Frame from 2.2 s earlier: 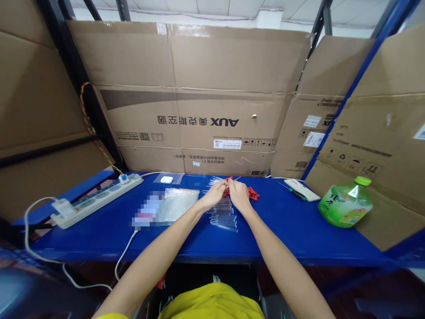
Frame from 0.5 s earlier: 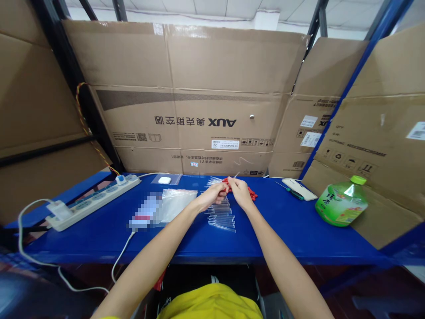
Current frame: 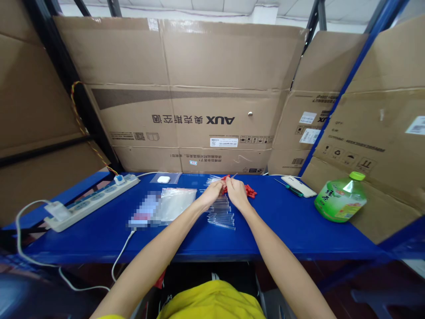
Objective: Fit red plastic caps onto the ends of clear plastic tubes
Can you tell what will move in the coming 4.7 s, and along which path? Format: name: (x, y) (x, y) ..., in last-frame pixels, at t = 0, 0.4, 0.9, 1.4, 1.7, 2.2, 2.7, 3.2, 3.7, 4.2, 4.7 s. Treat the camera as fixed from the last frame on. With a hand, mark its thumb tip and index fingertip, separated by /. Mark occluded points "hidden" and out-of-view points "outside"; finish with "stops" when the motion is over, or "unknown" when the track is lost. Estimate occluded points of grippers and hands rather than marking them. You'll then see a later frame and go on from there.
clear plastic tube: (232, 177) (234, 178) (232, 177) (236, 175) (214, 178) (210, 177) (212, 180) (216, 183) hidden hidden hidden
red plastic cap: (223, 182) (226, 185) (224, 182) (227, 180) (222, 181) (204, 173) (209, 178) (222, 182) hidden hidden hidden
clear plastic tube: hidden hidden hidden hidden hidden hidden (220, 197) (235, 180) (262, 180) (261, 187) (260, 179)
left hand: (225, 186)/(223, 189) (227, 188)/(226, 191) (225, 187)/(224, 188) (226, 182)/(228, 186) (210, 175)/(212, 175) (208, 175)/(206, 175) (215, 181)/(213, 180) (223, 182)/(222, 183) (221, 186)/(226, 182) (227, 189)/(233, 183) (230, 190)/(232, 188)
right hand: (228, 177)/(227, 189) (228, 178)/(229, 189) (228, 177)/(225, 188) (242, 170)/(233, 177) (226, 179)/(229, 186) (221, 196)/(220, 195) (221, 197)/(222, 196) (232, 181)/(233, 181) (257, 185)/(258, 184) (257, 190)/(258, 191) (256, 183)/(254, 184)

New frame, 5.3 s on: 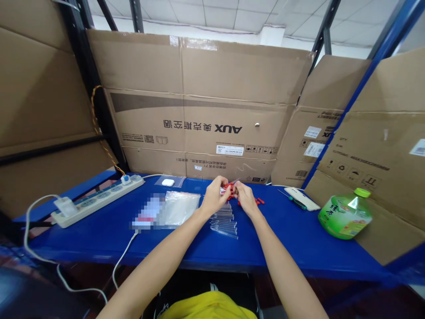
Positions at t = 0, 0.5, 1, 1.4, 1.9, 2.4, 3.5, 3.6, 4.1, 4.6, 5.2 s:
clear plastic tube: (235, 185) (246, 180) (238, 184) (242, 184) (237, 185) (238, 185) (240, 183) (240, 183) (236, 185) stops
left hand: (229, 187)/(227, 187) (235, 195)/(237, 195) (232, 197)/(231, 198) (235, 194)/(234, 197) (231, 193)/(228, 197) (229, 195)/(228, 197) (232, 193)/(229, 196) stops

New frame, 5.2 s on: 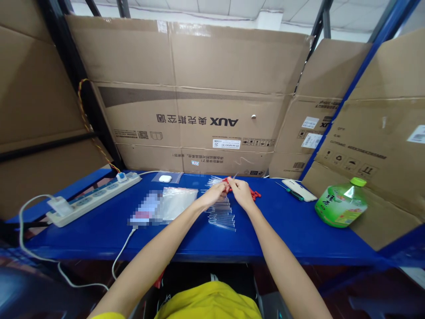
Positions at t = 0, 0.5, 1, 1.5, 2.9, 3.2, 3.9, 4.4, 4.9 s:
clear plastic tube: (233, 177) (234, 178) (237, 177) (233, 179) (236, 178) (239, 179) (213, 178) (214, 178) (217, 182)
red plastic cap: (226, 183) (226, 183) (229, 185) (226, 183) (227, 182) (229, 183) (205, 176) (207, 177) (222, 182)
clear plastic tube: hidden hidden hidden hidden hidden hidden hidden (218, 202) (227, 186)
left hand: (229, 188)/(226, 191) (227, 187)/(225, 190) (229, 187)/(227, 192) (228, 186)/(230, 189) (226, 187)/(226, 189) (227, 184)/(229, 185) (210, 174)/(210, 174) (211, 175)/(211, 176) (222, 182)/(220, 182)
right hand: (229, 178)/(229, 190) (230, 177)/(228, 189) (232, 176)/(233, 189) (228, 179)/(226, 189) (231, 176)/(231, 188) (239, 173)/(240, 184) (219, 200)/(216, 199) (218, 203)/(217, 202) (225, 187)/(225, 183)

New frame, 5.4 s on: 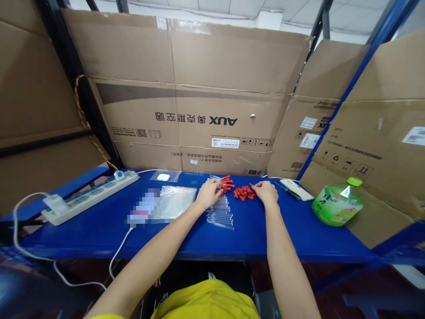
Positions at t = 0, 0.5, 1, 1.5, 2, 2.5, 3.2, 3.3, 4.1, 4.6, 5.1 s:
clear plastic tube: (257, 184) (260, 189) (255, 178) (237, 178) (234, 178) (239, 176) (233, 178) (233, 179) (237, 177) (234, 177) (233, 178)
red plastic cap: hidden (255, 192) (250, 181) (230, 182) (226, 183) (231, 183) (225, 182) (225, 182) (229, 184) (226, 183) (225, 182)
right hand: (253, 187)/(254, 188) (254, 191)/(258, 192) (248, 180)/(247, 183) (234, 172)/(233, 186) (228, 178)/(227, 189) (232, 175)/(234, 188) (228, 177)/(229, 190) (228, 177)/(228, 190) (230, 176)/(232, 188) (227, 178)/(228, 191) (228, 177)/(227, 189)

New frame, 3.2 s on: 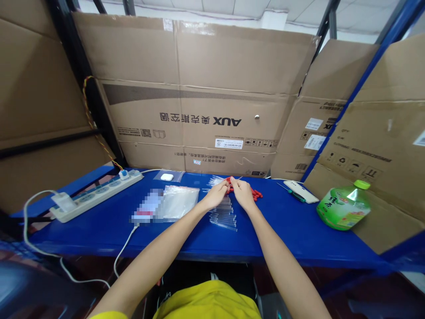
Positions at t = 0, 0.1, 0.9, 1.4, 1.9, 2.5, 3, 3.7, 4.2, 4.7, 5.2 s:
clear plastic tube: (236, 179) (236, 179) (240, 178) (237, 178) (236, 179) (239, 182) (239, 179) (215, 178) (212, 176) (215, 178) (220, 182)
red plastic cap: (228, 183) (228, 183) (232, 184) (229, 183) (228, 183) (234, 185) (232, 181) (226, 181) (204, 175) (207, 176) (225, 182)
clear plastic tube: hidden hidden hidden hidden hidden hidden hidden hidden hidden (222, 201) (231, 183)
left hand: (227, 188)/(228, 192) (226, 188)/(228, 192) (230, 188)/(229, 191) (230, 189)/(229, 192) (229, 187)/(227, 191) (235, 187)/(230, 196) (232, 183)/(231, 191) (208, 172)/(208, 171) (206, 173)/(205, 173) (211, 176)/(210, 175) (227, 182)/(225, 183)
right hand: (231, 178)/(232, 190) (231, 178)/(231, 190) (233, 176)/(235, 189) (231, 179)/(231, 191) (231, 177)/(230, 189) (236, 177)/(242, 187) (245, 172)/(244, 184) (227, 187)/(225, 185) (222, 201)/(221, 199) (223, 200)/(223, 199) (229, 184)/(230, 182)

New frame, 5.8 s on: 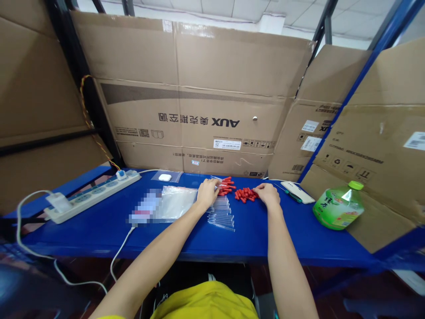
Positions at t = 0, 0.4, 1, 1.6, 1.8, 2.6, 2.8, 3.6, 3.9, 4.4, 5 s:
clear plastic tube: (260, 186) (259, 188) (262, 181) (231, 182) (233, 180) (234, 179) (236, 179) (234, 186) (237, 183) (237, 178) (236, 180)
red plastic cap: hidden (255, 190) (256, 186) (227, 182) (228, 180) (226, 182) (228, 183) (232, 188) (233, 186) (228, 182) (227, 182)
left hand: (218, 188)/(221, 186) (217, 189)/(220, 188) (219, 189)/(220, 188) (223, 176)/(218, 175) (227, 179)/(223, 178) (223, 186)/(224, 190) (226, 187)/(227, 190) (238, 195)/(230, 204) (235, 191)/(230, 199) (228, 186)/(230, 191) (227, 186)/(230, 190)
right hand: (254, 189)/(256, 190) (255, 190)/(256, 192) (256, 186)/(256, 187) (228, 181)/(229, 193) (231, 176)/(232, 188) (230, 178)/(227, 190) (232, 177)/(229, 189) (230, 180)/(236, 189) (234, 176)/(238, 187) (231, 179)/(231, 189) (229, 177)/(229, 190)

